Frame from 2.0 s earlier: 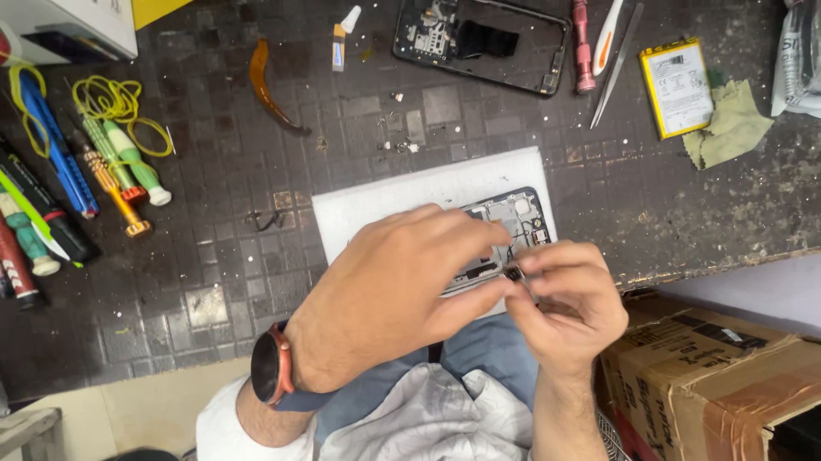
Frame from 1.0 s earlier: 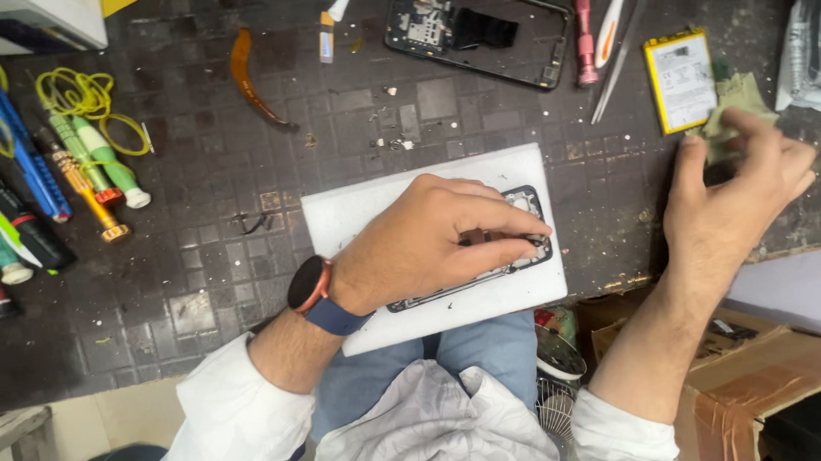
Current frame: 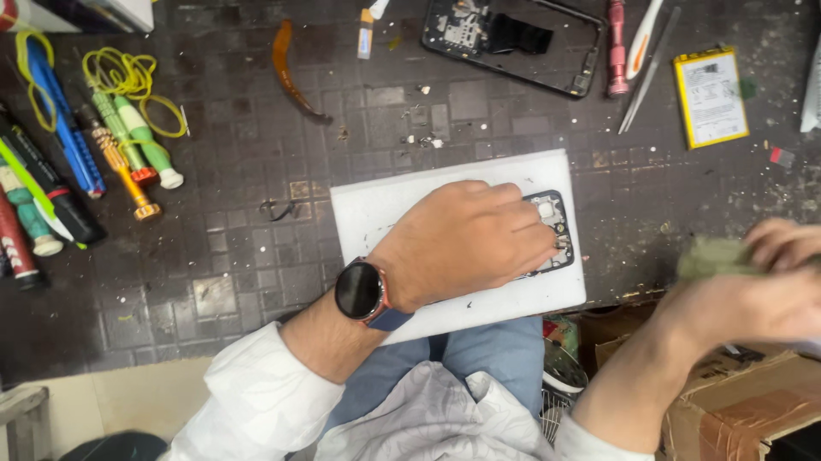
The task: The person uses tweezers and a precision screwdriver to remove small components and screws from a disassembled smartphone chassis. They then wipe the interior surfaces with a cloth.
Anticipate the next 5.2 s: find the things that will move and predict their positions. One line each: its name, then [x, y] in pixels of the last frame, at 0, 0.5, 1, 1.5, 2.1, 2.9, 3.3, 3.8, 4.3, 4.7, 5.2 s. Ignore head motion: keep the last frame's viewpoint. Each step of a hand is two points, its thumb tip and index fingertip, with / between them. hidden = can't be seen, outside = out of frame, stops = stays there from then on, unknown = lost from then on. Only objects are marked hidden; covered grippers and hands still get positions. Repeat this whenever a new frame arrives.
green cleaning cloth: [716, 259] [402, 353] [401, 345] [657, 229] [598, 223] [598, 240] [585, 237] [605, 228] [603, 235] [601, 236] [594, 241]
small black phone camera module: hidden hidden hidden [560, 241] [565, 224] [562, 228] hidden hidden hidden hidden [564, 235]
left hand: [545, 248]/[519, 248] [528, 246]/[514, 248] [539, 245]/[518, 243] [538, 242]/[520, 242] [553, 231]/[542, 219] [547, 239]/[540, 224] [551, 234]/[541, 214] [552, 235]/[546, 223] stops
right hand: [787, 217]/[809, 188] [370, 341]/[400, 264] [367, 343]/[394, 272] [677, 208]/[668, 214] [596, 216]/[601, 200] [557, 232]/[582, 216] [555, 231]/[575, 220] [563, 227]/[576, 211] [558, 236]/[575, 222] stops

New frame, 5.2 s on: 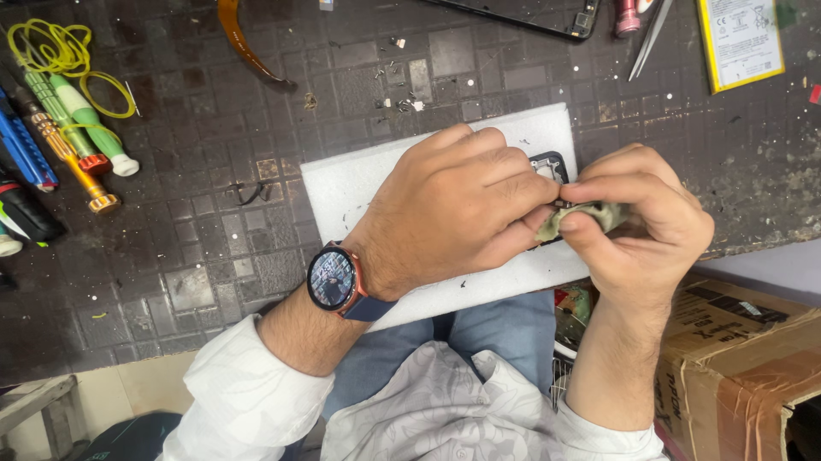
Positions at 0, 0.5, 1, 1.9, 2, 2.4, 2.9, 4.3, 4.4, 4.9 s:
green cleaning cloth: [593, 214] [594, 215] [615, 206] [608, 214] [606, 215] [603, 217] [597, 204] [576, 210] [577, 212] [582, 214]
small black phone camera module: [563, 205] [562, 206] [581, 191] [576, 199] [573, 201] [573, 206] [574, 203] hidden hidden hidden
left hand: [548, 209]/[535, 197] [540, 216]/[540, 192] [553, 204]/[544, 194] [550, 207]/[535, 208] [548, 210]/[536, 210] [552, 214]/[531, 212] [548, 212]/[532, 215] [553, 212]/[543, 211] stops
right hand: [552, 205]/[576, 187] [548, 206]/[576, 185] [585, 190]/[595, 176] [581, 193]/[580, 178] [580, 195]/[579, 181] [582, 199]/[584, 187] [596, 189]/[602, 181] [553, 203]/[582, 188] [561, 205]/[584, 192] [573, 207]/[588, 195]

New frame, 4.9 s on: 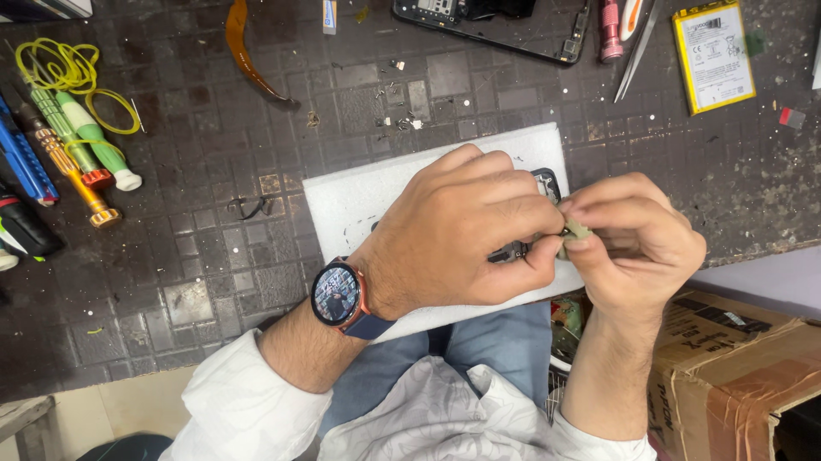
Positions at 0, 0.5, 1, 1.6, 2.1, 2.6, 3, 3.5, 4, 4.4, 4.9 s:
green cleaning cloth: [576, 232] [576, 238] [573, 246] [576, 250] [615, 232] [595, 200] [599, 218] [568, 193] [570, 227] [579, 230] [569, 241]
small black phone camera module: hidden hidden [565, 234] [572, 233] [578, 232] [569, 202] [573, 216] [573, 209] [570, 226] [579, 218] [575, 217]
left hand: [547, 242]/[539, 234] [550, 254]/[535, 247] [547, 238]/[538, 238] [550, 249]/[544, 242] [553, 236]/[545, 235] [545, 212]/[538, 207] [551, 223]/[536, 224] [555, 226]/[543, 223] [552, 234]/[549, 226] [557, 231]/[549, 221] [551, 234]/[543, 227]
right hand: [567, 226]/[580, 214] [571, 220]/[575, 217] [573, 228]/[576, 220] [563, 248]/[580, 228] [680, 202]/[690, 198] [598, 212]/[649, 183] [586, 241]/[647, 216] [580, 244]/[594, 220] [572, 238]/[594, 213] [583, 220]/[597, 201] [595, 229]/[616, 208]

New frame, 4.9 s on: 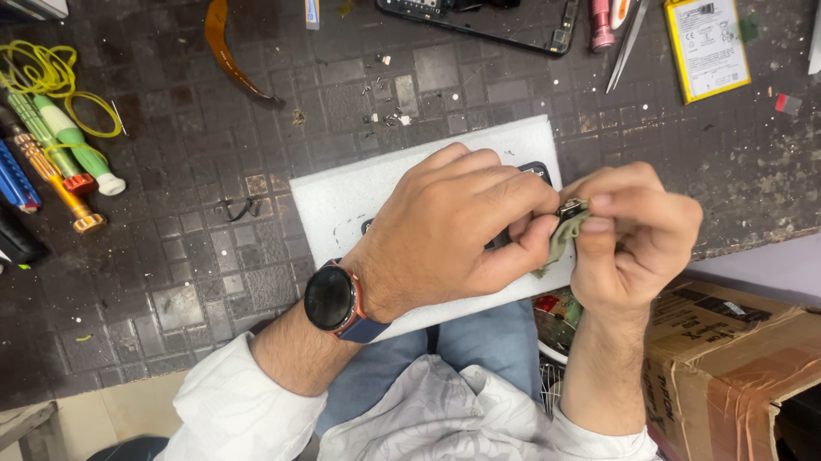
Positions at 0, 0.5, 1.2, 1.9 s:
green cleaning cloth: [564, 233] [574, 214] [576, 232] [563, 233]
small black phone camera module: [571, 209] [567, 209] [568, 227] [565, 220]
right hand: [591, 220]/[612, 199] [586, 215]/[583, 193] [596, 219]/[586, 199] [571, 231]/[586, 205]

